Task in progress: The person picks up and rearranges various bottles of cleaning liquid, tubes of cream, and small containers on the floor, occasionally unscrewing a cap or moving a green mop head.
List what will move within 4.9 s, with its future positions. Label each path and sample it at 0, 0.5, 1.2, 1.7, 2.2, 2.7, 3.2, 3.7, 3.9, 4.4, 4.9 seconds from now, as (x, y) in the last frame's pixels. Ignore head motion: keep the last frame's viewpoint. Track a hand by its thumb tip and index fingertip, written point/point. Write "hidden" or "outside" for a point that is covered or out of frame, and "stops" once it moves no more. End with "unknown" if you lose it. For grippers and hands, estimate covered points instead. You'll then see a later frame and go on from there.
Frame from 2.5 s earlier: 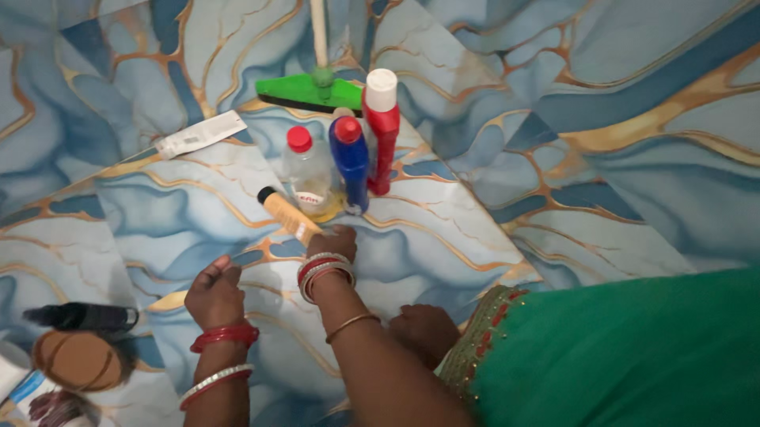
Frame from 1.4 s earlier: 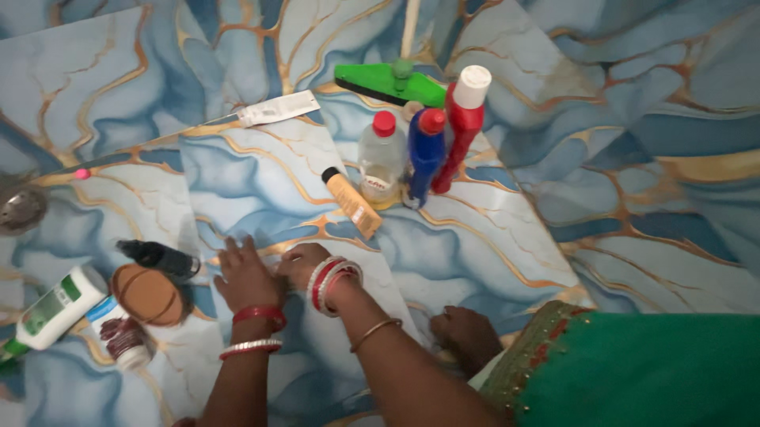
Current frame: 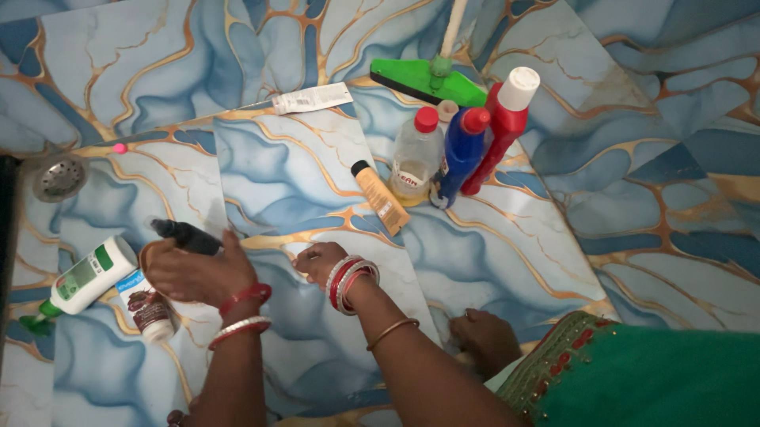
small dark spray bottle: (188, 236) (198, 221) (320, 205) (364, 202) (372, 198) (384, 205) (384, 209) stops
left hand: (228, 230)/(167, 241) (220, 218)/(185, 210) (322, 190)/(308, 185) (376, 197)/(361, 179) (364, 205)/(354, 194) (318, 224)/(306, 215) (310, 270)/(276, 252) (320, 273)/(308, 239) (317, 270)/(294, 240) (305, 260)/(281, 239) (270, 260)/(224, 231)
right hand: (292, 262)/(299, 267) (305, 260)/(307, 263) (322, 249)/(331, 229) (364, 218)/(381, 200) (364, 244)/(360, 206) (375, 243)/(378, 225) (367, 248)/(375, 238) (356, 250)/(357, 251) (353, 244)/(352, 250) (308, 266)/(313, 268) (276, 264)/(278, 262)

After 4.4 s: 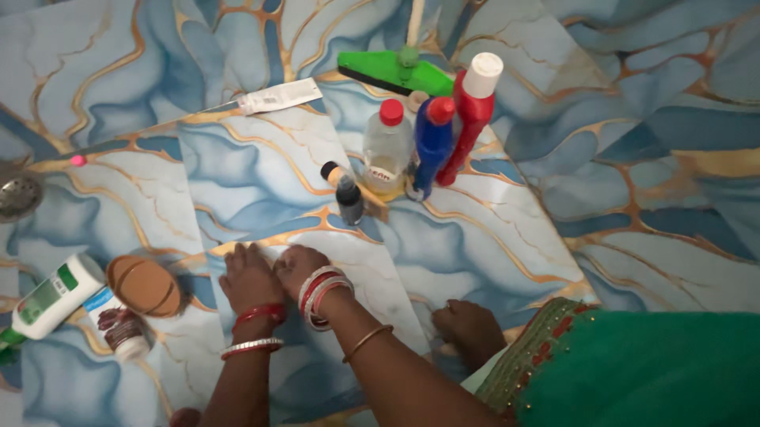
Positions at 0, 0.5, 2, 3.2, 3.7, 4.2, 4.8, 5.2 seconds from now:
brown oval scrub brush: (145, 286) (145, 286) (294, 215) (313, 203) stops
brown, white and blue face scrub tube: (115, 324) (115, 324) (115, 324) (115, 324) (115, 324) (115, 324) (98, 317) (191, 275)
left hand: (277, 260)/(250, 241) (239, 264)/(186, 238) (293, 230)/(271, 211) (298, 235)/(296, 218) (179, 261)/(123, 243) (132, 311)/(64, 321) (141, 329)/(119, 322) (220, 287)/(203, 289)
right hand: (279, 266)/(285, 267) (244, 267)/(247, 265) (299, 230)/(291, 241) (304, 245)/(303, 249) (237, 276)/(234, 281) (212, 293)/(214, 299) (218, 292)/(220, 299) (248, 274)/(248, 286)

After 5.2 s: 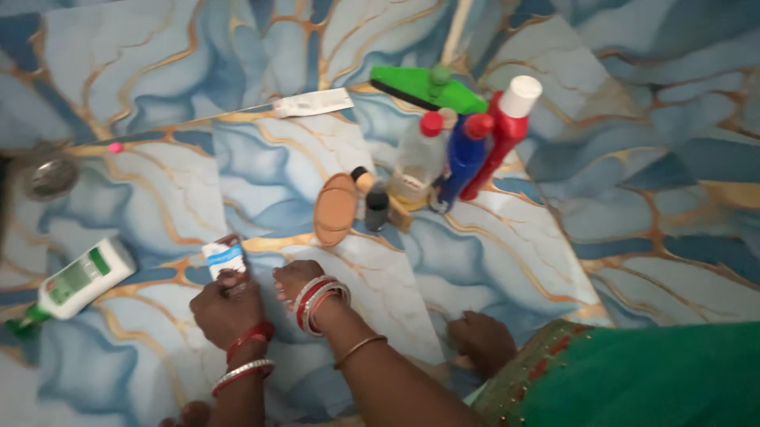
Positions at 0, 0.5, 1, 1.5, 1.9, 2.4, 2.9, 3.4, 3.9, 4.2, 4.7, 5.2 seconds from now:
brown, white and blue face scrub tube: (227, 266) (310, 235) (312, 231) stops
white bottle with green pump: (83, 279) (83, 279) (83, 279) (83, 279) (83, 279) (83, 279) (82, 275) (109, 268) (256, 261) (275, 264) (277, 255) (271, 238)
left hand: (251, 281)/(235, 281) (323, 250)/(315, 251) (333, 242)/(326, 245) (291, 256)/(283, 241) (204, 278)/(176, 266) (156, 302)/(83, 290) (142, 295)/(57, 281) (158, 301)/(99, 273) (255, 276)/(233, 272) (276, 284)/(241, 259) (278, 275)/(238, 257) (238, 223)/(205, 191)
right hand: (276, 271)/(275, 283) (328, 260)/(325, 263) (338, 257)/(338, 258) (317, 269)/(319, 266) (256, 269)/(258, 277) (264, 269)/(262, 278) (266, 273)/(268, 278) (263, 264)/(265, 272) (270, 264)/(278, 260) (283, 265)/(293, 247) (301, 281)/(296, 239) (264, 266)/(280, 237)

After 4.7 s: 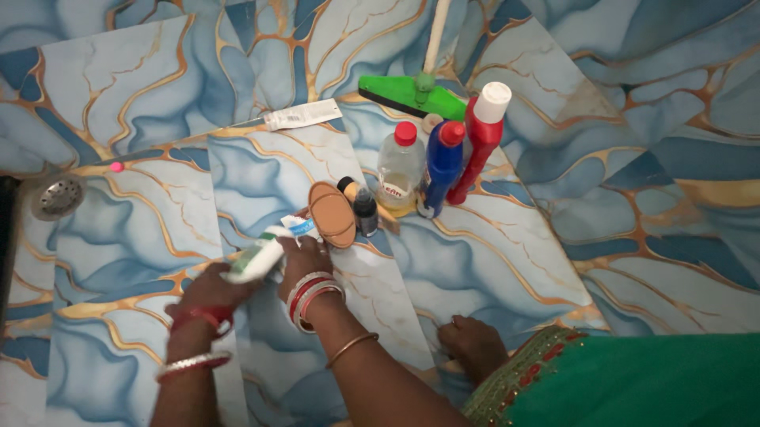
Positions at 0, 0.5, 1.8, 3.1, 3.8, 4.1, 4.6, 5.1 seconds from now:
white bottle with green pump: (258, 257) (242, 240) (277, 243) (267, 242) (259, 245) (254, 252) (215, 251) (156, 246)
left hand: (266, 278)/(229, 263) (218, 228)/(187, 198) (259, 233)/(252, 212) (257, 233)/(244, 215) (269, 260)/(243, 240) (272, 257)/(242, 246) (227, 257)/(189, 246) (167, 248)/(130, 238)
right hand: (287, 283)/(282, 242) (246, 268)/(263, 240) (272, 256)/(272, 232) (268, 254)/(273, 233) (270, 254)/(289, 229) (270, 254)/(284, 242) (272, 245)/(278, 267) (280, 259)/(290, 275)

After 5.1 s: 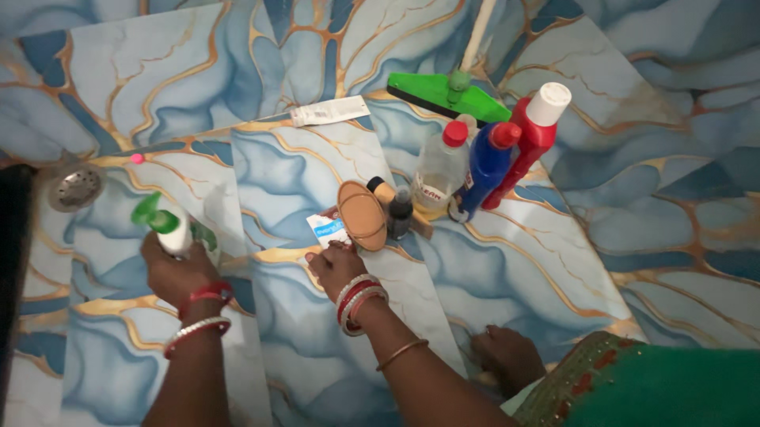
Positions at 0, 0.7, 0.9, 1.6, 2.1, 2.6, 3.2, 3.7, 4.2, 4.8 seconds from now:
brown oval scrub brush: (362, 216) (362, 216) (362, 216) (362, 216) (362, 216) (362, 216) (360, 213) (362, 207) (355, 209) (285, 236)
brown, white and blue face scrub tube: (331, 234) (336, 241) (340, 245) (335, 245) (272, 254) (216, 274) (257, 273) stops
left hand: (196, 241)/(160, 229) (316, 263)/(276, 251) (353, 271)/(337, 252) (346, 270)/(314, 265) (279, 276)/(257, 275) (218, 291)/(194, 308) (349, 224)/(321, 191) (403, 232)/(395, 206) (387, 239)/(384, 222) (311, 261)/(316, 237)
right hand: (307, 257)/(316, 274) (341, 261)/(359, 248) (356, 265)/(364, 261) (343, 285)/(354, 283) (288, 285)/(277, 279) (280, 309)/(274, 302) (351, 246)/(348, 252) (383, 252)/(384, 255) (386, 252)/(380, 252) (336, 257)/(334, 261)

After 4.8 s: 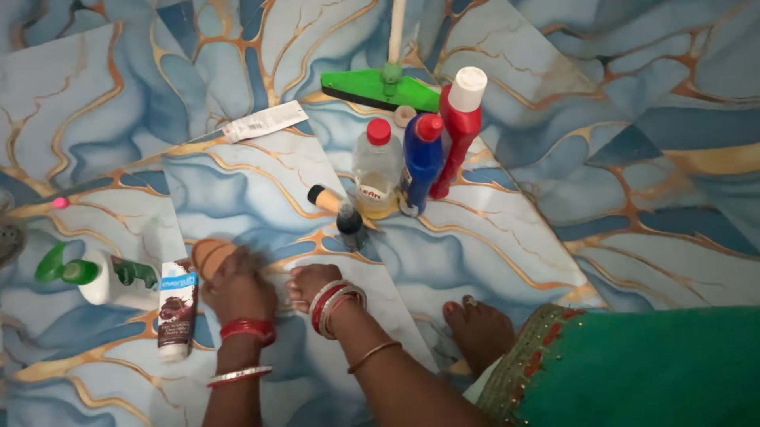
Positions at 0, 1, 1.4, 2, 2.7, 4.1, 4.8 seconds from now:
orange tube with black cap: (336, 205) (336, 205) (339, 227) (329, 227) (329, 228) (285, 236) (285, 248)
small dark spray bottle: (350, 227) (333, 227) (299, 236) (216, 258) (229, 251) stops
left hand: (258, 280)/(260, 254) (345, 243)/(333, 216) (323, 249)/(302, 237) (246, 261)/(227, 260) (208, 239)/(125, 208) (310, 245)/(258, 228) (298, 272)/(257, 236)
right hand: (285, 271)/(283, 276) (354, 241)/(349, 228) (326, 252)/(321, 241) (344, 252)/(354, 224) (337, 267)/(326, 256) (338, 230)/(338, 230) (381, 206)/(437, 186)

